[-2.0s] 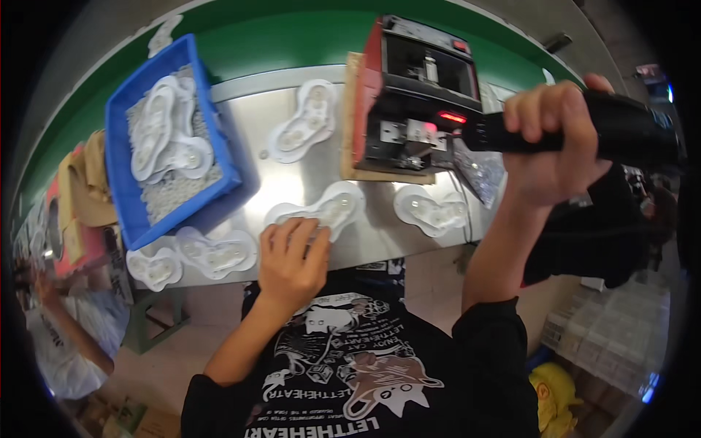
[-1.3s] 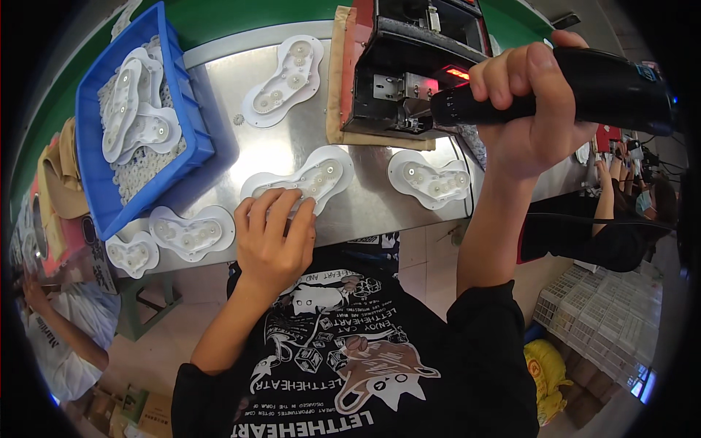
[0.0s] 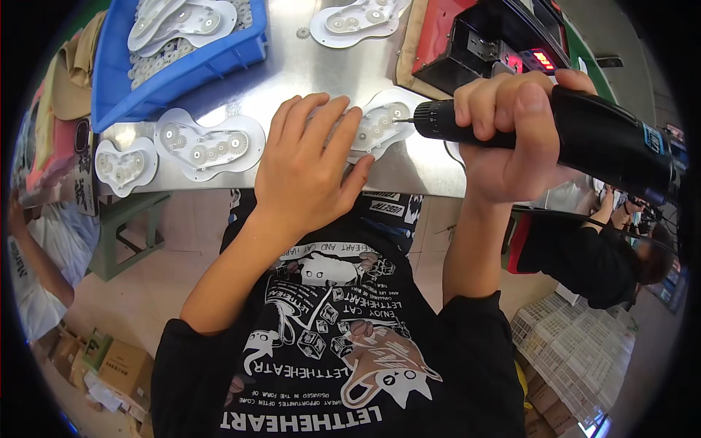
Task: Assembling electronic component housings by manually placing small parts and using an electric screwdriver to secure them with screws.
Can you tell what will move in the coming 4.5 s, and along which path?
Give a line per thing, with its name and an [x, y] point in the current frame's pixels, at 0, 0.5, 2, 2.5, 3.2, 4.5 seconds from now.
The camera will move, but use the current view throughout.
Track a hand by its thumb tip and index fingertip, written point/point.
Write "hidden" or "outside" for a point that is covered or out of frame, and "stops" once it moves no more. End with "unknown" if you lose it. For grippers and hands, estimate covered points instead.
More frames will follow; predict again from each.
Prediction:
black electric screwdriver: [553, 129] [522, 132] [582, 141] [562, 149] [574, 202] [550, 151]
white plastic gear housing: [361, 134] [361, 134] [363, 133] [362, 133] [379, 128] [367, 132]
left hand: [359, 157]/[354, 115] [362, 160]/[355, 115] [357, 158]/[336, 105] [349, 142]/[346, 125] [362, 129]/[362, 122] [362, 156]/[364, 110]
right hand: [534, 100]/[565, 57] [465, 100]/[520, 78] [572, 122]/[605, 70] [558, 133]/[585, 77] [576, 187]/[610, 148] [516, 128]/[560, 76]

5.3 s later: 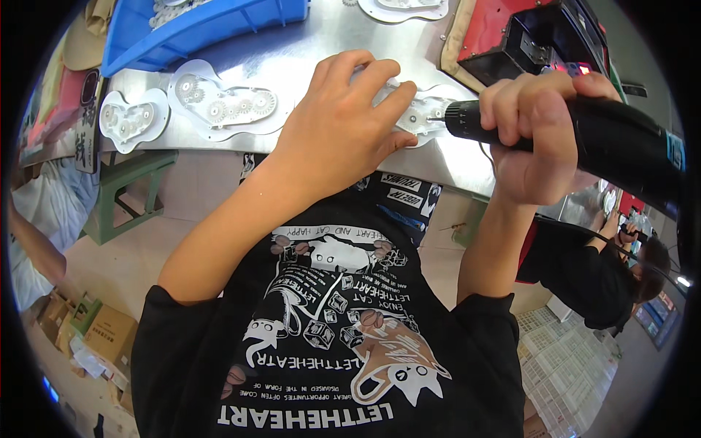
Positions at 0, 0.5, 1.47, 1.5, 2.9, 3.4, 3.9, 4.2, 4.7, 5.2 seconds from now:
black electric screwdriver: [575, 131] [580, 120] [575, 162] [576, 161] [649, 129] [584, 109] [573, 105] [548, 139] [628, 281] [519, 255]
white plastic gear housing: [407, 112] [405, 106] [369, 101] [369, 102] [378, 114] [390, 113] [396, 116] [403, 124] outside outside
left hand: [400, 137]/[412, 89] [391, 111]/[393, 102] [381, 92]/[381, 82] [382, 92]/[383, 81] [384, 136]/[390, 87] [390, 136]/[388, 87] [392, 134]/[390, 86] [392, 135]/[394, 97] outside unknown
right hand: [549, 105]/[585, 66] [510, 90]/[544, 54] [532, 128]/[575, 110] [531, 127]/[574, 109] unknown

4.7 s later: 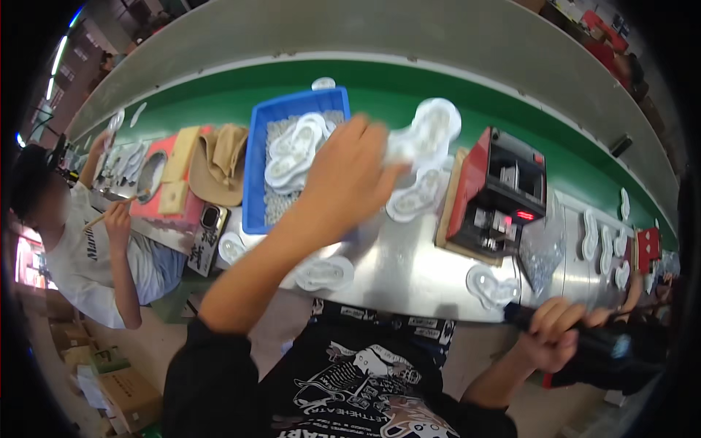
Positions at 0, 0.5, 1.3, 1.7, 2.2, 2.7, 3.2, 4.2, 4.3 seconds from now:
black electric screwdriver: [575, 337] [507, 355] [525, 369] [531, 373] [524, 364] [521, 335] [518, 342] [520, 348] [522, 347]
white plastic gear housing: [422, 138] [385, 118] hidden hidden hidden hidden hidden hidden hidden
white plastic gear housing: [419, 194] [419, 194] [419, 194] [419, 194] [419, 194] [419, 194] [402, 251] [395, 261] [398, 259]
white plastic gear housing: hidden hidden [385, 113] [405, 123] [337, 105] [299, 187] stops
left hand: [399, 167]/[380, 146] [304, 80]/[296, 70] [400, 106]/[396, 88] [407, 131]/[407, 107] [325, 120]/[336, 88] [392, 187]/[387, 161] [382, 266]/[388, 249] [400, 255]/[394, 250] [400, 258]/[395, 252]
right hand: [567, 338]/[588, 318] [481, 335]/[494, 330] [509, 357]/[528, 352] [517, 360]/[537, 353] [506, 351]/[528, 341] [498, 324]/[519, 312] [497, 329]/[520, 317] [497, 335]/[521, 321] [500, 334]/[523, 321]

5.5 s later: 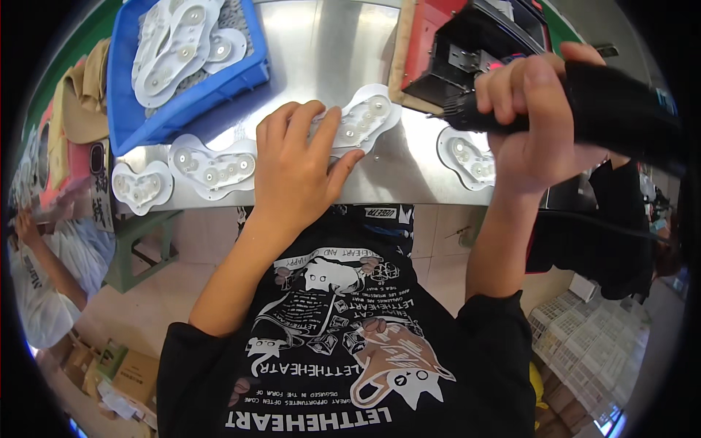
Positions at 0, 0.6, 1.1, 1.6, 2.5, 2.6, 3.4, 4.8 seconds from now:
black electric screwdriver: [570, 104] [482, 70] [455, 62] [622, 106] [459, 67] [452, 74] [588, 92] [435, 96]
white plastic gear housing: [353, 126] [345, 127] [355, 128] [353, 115] [339, 128] [338, 126] [349, 131] [338, 138]
left hand: [352, 153]/[335, 113] [357, 155]/[341, 112] [353, 149]/[360, 119] [359, 138]/[350, 113] [348, 148]/[330, 110] [349, 148]/[330, 110] [335, 152]/[316, 124] [353, 156]/[328, 129]
right hand: [535, 66]/[559, 30] [445, 43]/[467, 10] [362, 75]/[382, 53] [587, 43]/[613, 37] [400, 35]/[428, 7] [390, 48]/[416, 16] [593, 64]/[613, 51] [391, 78]/[420, 16]

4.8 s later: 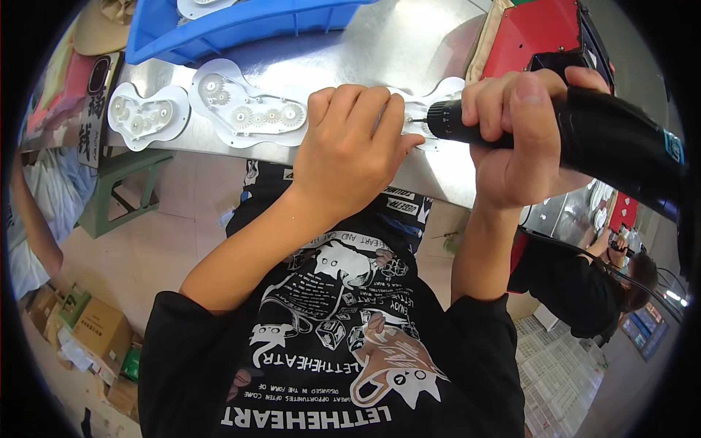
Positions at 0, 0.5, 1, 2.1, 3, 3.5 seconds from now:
black electric screwdriver: [564, 129] [559, 153] [602, 147] [574, 283] [625, 217] [588, 47]
white plastic gear housing: [416, 118] [418, 119] [418, 121] outside [458, 60] [428, 52]
white plastic gear housing: [531, 188] [531, 188] [531, 188] [455, 131] [429, 124] [429, 124]
left hand: [410, 140]/[399, 103] [412, 148]/[406, 113] [398, 128]/[385, 104] [434, 132]/[454, 109] [407, 85]/[393, 56] [406, 77]/[399, 46]
right hand: [533, 92]/[576, 56] [486, 109]/[536, 104] [530, 112]/[598, 92] [564, 264]/[591, 260] [605, 187]/[633, 154] outside

